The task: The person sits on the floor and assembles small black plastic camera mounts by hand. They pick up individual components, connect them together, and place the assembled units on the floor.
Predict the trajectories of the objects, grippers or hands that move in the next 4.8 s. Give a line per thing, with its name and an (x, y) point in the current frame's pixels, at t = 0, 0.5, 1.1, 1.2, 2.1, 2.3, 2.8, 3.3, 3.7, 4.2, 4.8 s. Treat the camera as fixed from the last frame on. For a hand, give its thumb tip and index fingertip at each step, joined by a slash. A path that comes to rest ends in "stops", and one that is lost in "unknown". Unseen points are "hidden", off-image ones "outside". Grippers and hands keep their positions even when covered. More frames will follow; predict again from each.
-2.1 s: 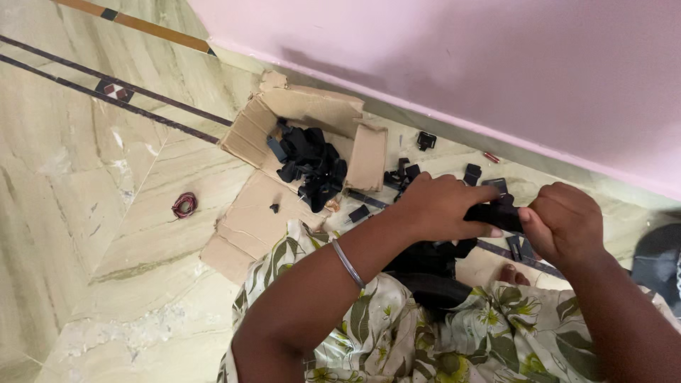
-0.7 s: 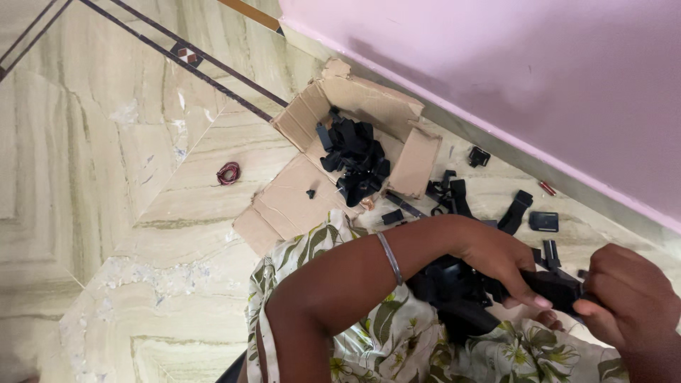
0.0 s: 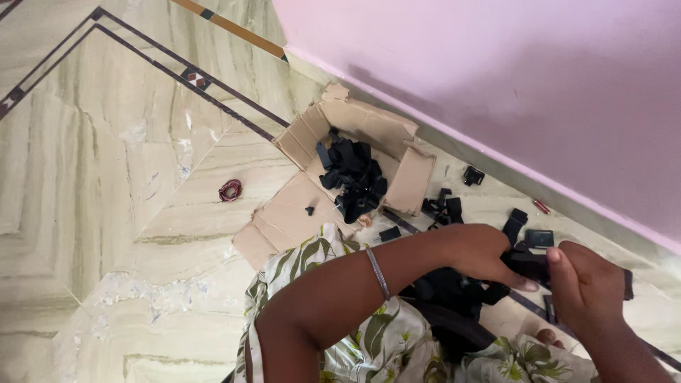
black plastic mount piece: (529, 265) (527, 256) (530, 244) (513, 249) hidden hidden hidden hidden hidden hidden hidden
black phone holder clamp: hidden hidden hidden hidden hidden hidden hidden hidden hidden (493, 200) (528, 239)
left hand: (530, 293)/(484, 281) (504, 279)/(488, 260) (505, 265)/(493, 249) (498, 266)/(486, 246) (452, 240)/(454, 209) (459, 249)/(458, 222) (457, 232)/(453, 206) (453, 226)/(446, 204) (450, 232)/(443, 212) (452, 227)/(447, 205) (521, 245)/(520, 238)
right hand: (554, 248)/(559, 272) (551, 237)/(551, 263) (553, 232)/(554, 265) (533, 232)/(536, 251) (581, 235)/(602, 250) (572, 240)/(590, 239) (428, 292)/(428, 295) (428, 298)/(431, 297) (440, 243)/(451, 228) (498, 209)/(500, 205) (551, 232)/(553, 234)

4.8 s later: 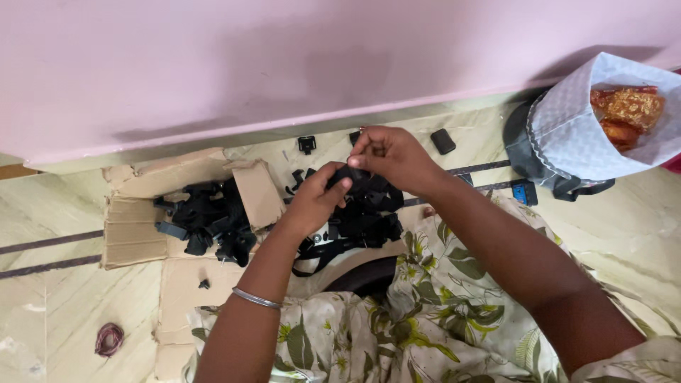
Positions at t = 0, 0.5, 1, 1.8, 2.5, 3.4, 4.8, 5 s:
black phone holder clamp: (349, 177) (342, 164) (343, 143) (341, 172) (372, 153) (372, 140) (396, 117) (399, 118)
black elastic strap: (326, 184) (326, 184) (326, 184) (326, 184) (326, 184) (339, 169) (328, 143) (322, 175)
left hand: (350, 184)/(350, 175) (322, 165)/(333, 162) (350, 174)/(320, 130) (342, 181)/(326, 156) (345, 231)/(336, 219) (344, 153)/(338, 137) (337, 149)/(330, 141) (322, 187)/(304, 178)
right hand: (353, 163)/(356, 162) (355, 163)/(344, 142) (365, 137)/(355, 124) (348, 188)/(330, 154) (388, 161)/(373, 140) (387, 149)/(375, 129) (401, 130)/(404, 116) (406, 130)/(407, 116)

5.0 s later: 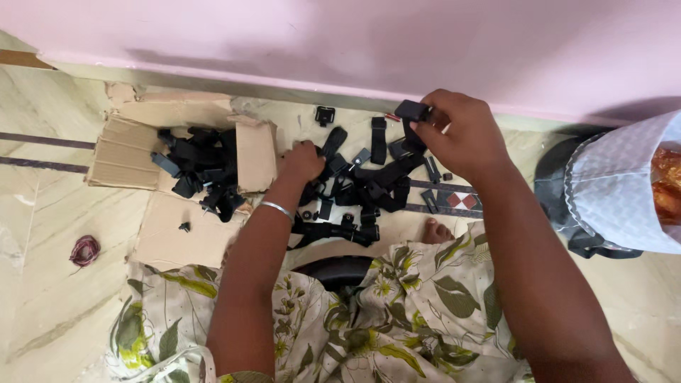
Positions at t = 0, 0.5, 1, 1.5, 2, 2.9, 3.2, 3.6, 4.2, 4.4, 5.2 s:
black phone holder clamp: (413, 111) (399, 119) (409, 102) (377, 129) (343, 169) (495, 68) (502, 62) (364, 147) (381, 107) (377, 103) (390, 143)
black head strap with mount plate: hidden (370, 182) (365, 148) (275, 126) (311, 162) (406, 123) (417, 134) (332, 158) (307, 159) (309, 164) (265, 130)
left hand: (325, 160)/(310, 146) (378, 198)/(370, 183) (370, 144)/(362, 137) (288, 126)/(269, 109) (303, 164)/(298, 124) (326, 155)/(338, 147) (368, 209)/(364, 155) (333, 182)/(317, 127) (316, 177)/(316, 163) (315, 184)/(318, 163) (259, 135)/(264, 122)
right hand: (416, 126)/(423, 111) (411, 134)/(407, 112) (414, 117)/(415, 99) (381, 141)/(369, 123) (350, 153)/(340, 135) (511, 59)/(488, 48) (522, 50)/(504, 46) (373, 132)/(363, 118) (382, 109)/(388, 76) (377, 106)/(385, 71) (380, 152)/(380, 115)

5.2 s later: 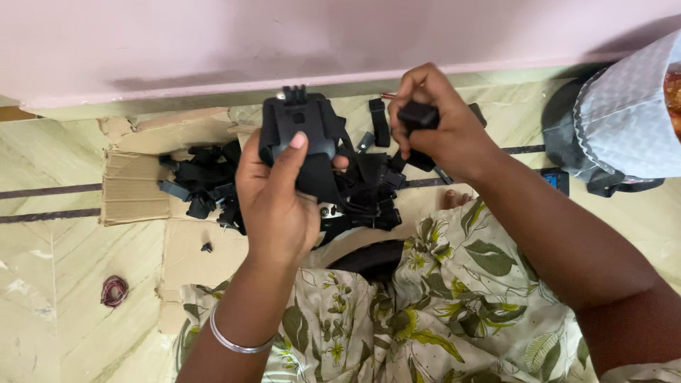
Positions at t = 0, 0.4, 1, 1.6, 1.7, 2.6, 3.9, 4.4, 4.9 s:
black phone holder clamp: (419, 130) (394, 159) (363, 164) (348, 166) (350, 171) (407, 165) (385, 181) (387, 181) (387, 174)
black head strap with mount plate: (301, 136) (274, 134) (220, 130) (262, 137) (264, 147) (357, 152) (321, 166) (327, 163) (345, 153)
left hand: (297, 142)/(298, 128) (255, 137)/(268, 114) (170, 128)/(193, 111) (223, 136)/(243, 128) (218, 135)/(238, 121) (363, 180)/(346, 172) (319, 168)/(314, 163) (329, 170)/(314, 173) (330, 161)/(327, 143)
right hand: (410, 142)/(405, 103) (382, 182)/(360, 132) (348, 196)/(341, 188) (334, 197)/(325, 178) (340, 198)/(331, 184) (375, 171)/(368, 141) (365, 172)/(370, 169) (358, 182)/(376, 177) (360, 166)/(359, 164)

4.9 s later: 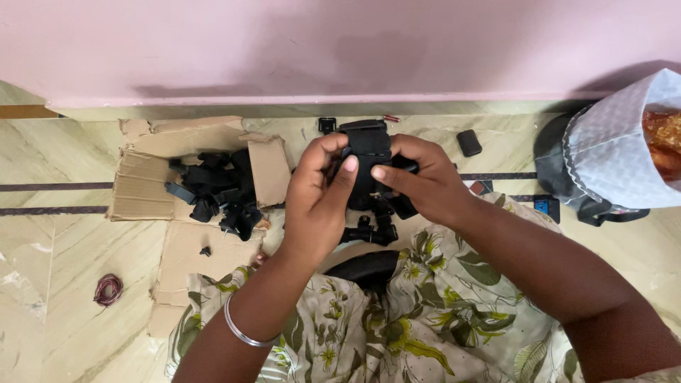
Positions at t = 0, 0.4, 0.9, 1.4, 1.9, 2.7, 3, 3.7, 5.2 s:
black phone holder clamp: (402, 181) (403, 182) (397, 188) (395, 195) (393, 203) (392, 199) (401, 188) (410, 173) (402, 159)
black head strap with mount plate: (366, 157) (366, 195) (370, 201) (356, 185) (361, 203) (352, 188) (349, 173) (362, 150) (330, 152)
left hand: (353, 162)/(351, 146) (359, 192)/(362, 177) (358, 185)/(359, 172) (346, 167)/(350, 157) (363, 175)/(364, 171) (345, 162)/(345, 149) (379, 327)/(391, 290) outside (347, 166)/(338, 144)
right hand: (378, 172)/(377, 170) (380, 203)/(364, 155) (372, 192)/(367, 189) (371, 186)/(372, 183) (380, 209)/(374, 204) (365, 202)/(361, 201) (370, 182)/(370, 184) (386, 160)/(384, 158) (379, 148)/(376, 139)

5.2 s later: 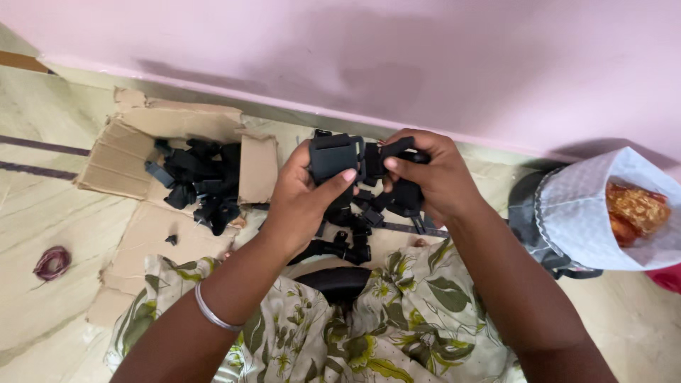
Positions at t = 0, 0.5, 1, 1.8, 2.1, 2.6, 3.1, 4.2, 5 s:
black phone holder clamp: (406, 173) (397, 182) (398, 187) (406, 181) (402, 184) (402, 188) (399, 193) (396, 192) (376, 203)
black head strap with mount plate: (338, 157) (344, 166) (342, 170) (346, 171) (346, 171) (346, 174) (350, 180) (346, 177) (351, 189)
left hand: (353, 172)/(347, 151) (359, 180)/(350, 163) (358, 183)/(350, 166) (360, 183)/(351, 170) (361, 184)/(352, 172) (362, 187)/(351, 172) (364, 187)/(356, 180) (357, 180)/(337, 180) (359, 200)/(340, 196)
right hand: (385, 160)/(383, 152) (377, 168)/(374, 165) (382, 172)/(378, 170) (388, 164)/(384, 166) (386, 168)/(382, 168) (381, 172)/(377, 172) (372, 194)/(374, 193) (371, 185)/(370, 184) (352, 219)/(345, 210)

